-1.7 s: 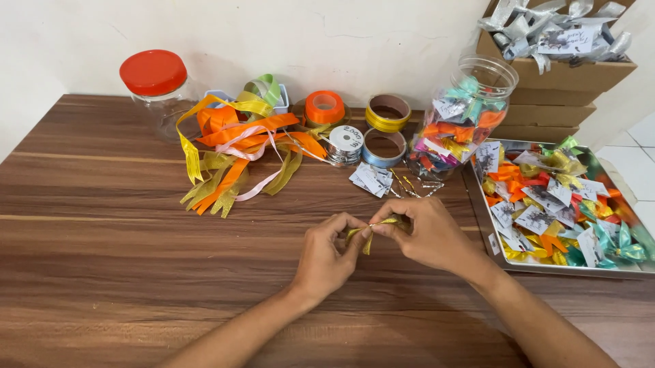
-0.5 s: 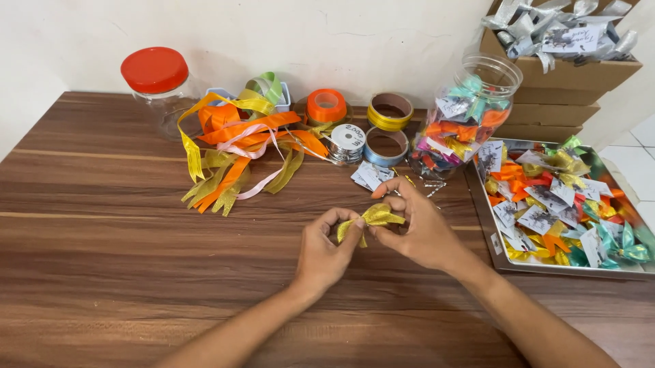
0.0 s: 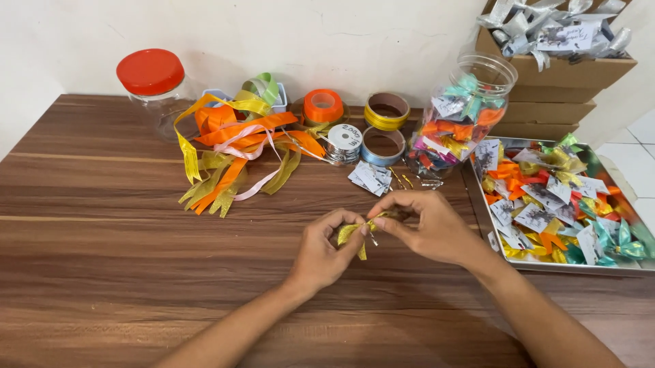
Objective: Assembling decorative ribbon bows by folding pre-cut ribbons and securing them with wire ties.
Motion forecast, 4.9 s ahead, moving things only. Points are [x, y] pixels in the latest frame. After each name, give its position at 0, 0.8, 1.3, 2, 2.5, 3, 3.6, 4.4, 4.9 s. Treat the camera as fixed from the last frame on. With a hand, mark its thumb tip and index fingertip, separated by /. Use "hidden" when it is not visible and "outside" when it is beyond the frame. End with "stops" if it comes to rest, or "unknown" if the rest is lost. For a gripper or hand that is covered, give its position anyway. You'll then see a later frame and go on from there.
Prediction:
gold ribbon bow with wire tie: [365, 227] [364, 229] [356, 213] [360, 216] [365, 224] [360, 227] [376, 207] [366, 208] [368, 201]
left hand: [368, 230]/[367, 228] [372, 232]/[371, 227] [357, 216]/[357, 214] [360, 216]/[361, 215] [369, 226]/[371, 225] [367, 229]/[368, 232] [363, 223]/[358, 194] [356, 215]/[351, 204] [342, 200]/[347, 187]
right hand: [374, 225]/[368, 221] [370, 222]/[363, 216] [374, 223]/[377, 201] [379, 216]/[372, 188] [371, 221]/[369, 220] [363, 223]/[368, 222] [376, 207]/[381, 201] [367, 210]/[375, 205] [373, 203]/[381, 198]

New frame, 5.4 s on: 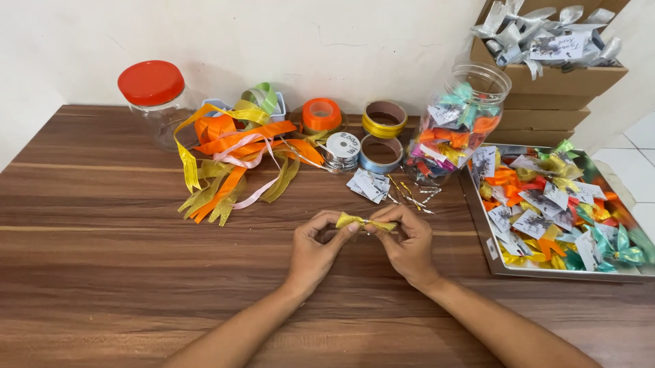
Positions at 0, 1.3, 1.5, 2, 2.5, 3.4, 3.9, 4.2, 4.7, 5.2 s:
left hand: [362, 226]/[355, 221] [351, 217]/[344, 225] [348, 216]/[345, 221] [359, 229]/[342, 214] [352, 221]/[350, 217] [360, 225]/[352, 217] [365, 234]/[359, 222] [368, 234]/[362, 223] [367, 231]/[362, 228] [361, 226]/[357, 220]
right hand: [365, 224]/[375, 225] [360, 225]/[369, 226] [360, 226]/[368, 226] [368, 218]/[377, 219] [364, 220]/[373, 222] [361, 224]/[370, 223] [367, 215]/[366, 221] [363, 215]/[365, 219] [364, 216]/[367, 221] [362, 227]/[359, 220]

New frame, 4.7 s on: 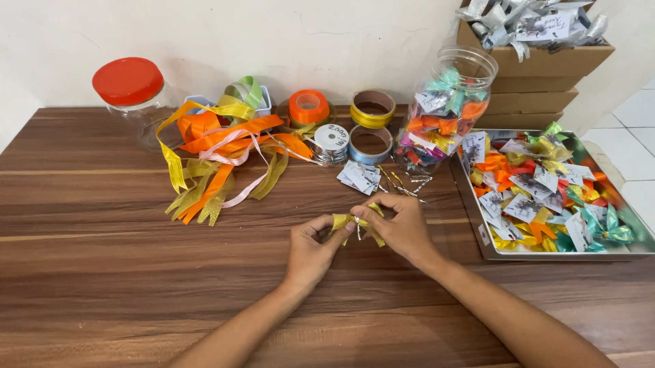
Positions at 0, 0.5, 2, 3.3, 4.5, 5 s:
gold ribbon bow with wire tie: [354, 220] [349, 215] [338, 208] [331, 201] [315, 192] [327, 197]
small printed paper tag: hidden hidden [358, 177] [358, 177] [344, 223] [341, 222]
left hand: [358, 224]/[353, 220] [351, 219]/[347, 213] [339, 212]/[335, 207] [328, 206]/[325, 202] [314, 198]/[313, 200] [326, 202]/[324, 199]
right hand: [353, 209]/[357, 214] [352, 220]/[349, 213] [367, 214]/[362, 190] [375, 174]/[374, 160] [347, 225]/[361, 179] [345, 223]/[357, 178]

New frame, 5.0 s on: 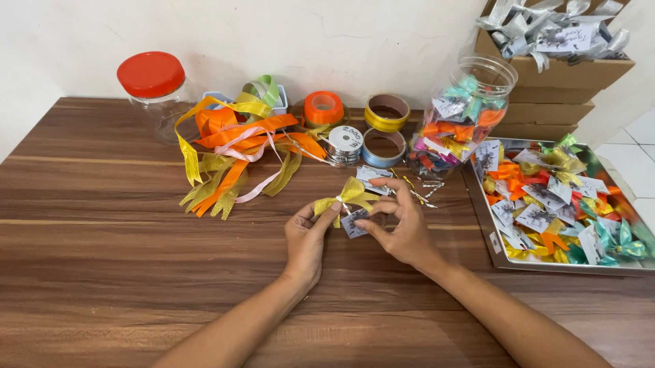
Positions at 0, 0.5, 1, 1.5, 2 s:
gold ribbon bow with wire tie: [341, 198] [354, 209] [359, 211] [358, 209] [333, 193]
small printed paper tag: [355, 223] [359, 222] [364, 226] [369, 222] [374, 221]
left hand: [340, 203]/[338, 200] [355, 213]/[351, 210] [354, 215]/[355, 213] [351, 212]/[351, 222] [324, 200]/[329, 200]
right hand: [358, 225]/[372, 181] [360, 222]/[372, 181] [364, 220]/[364, 202] [364, 218]/[380, 178] [368, 217]/[373, 195]

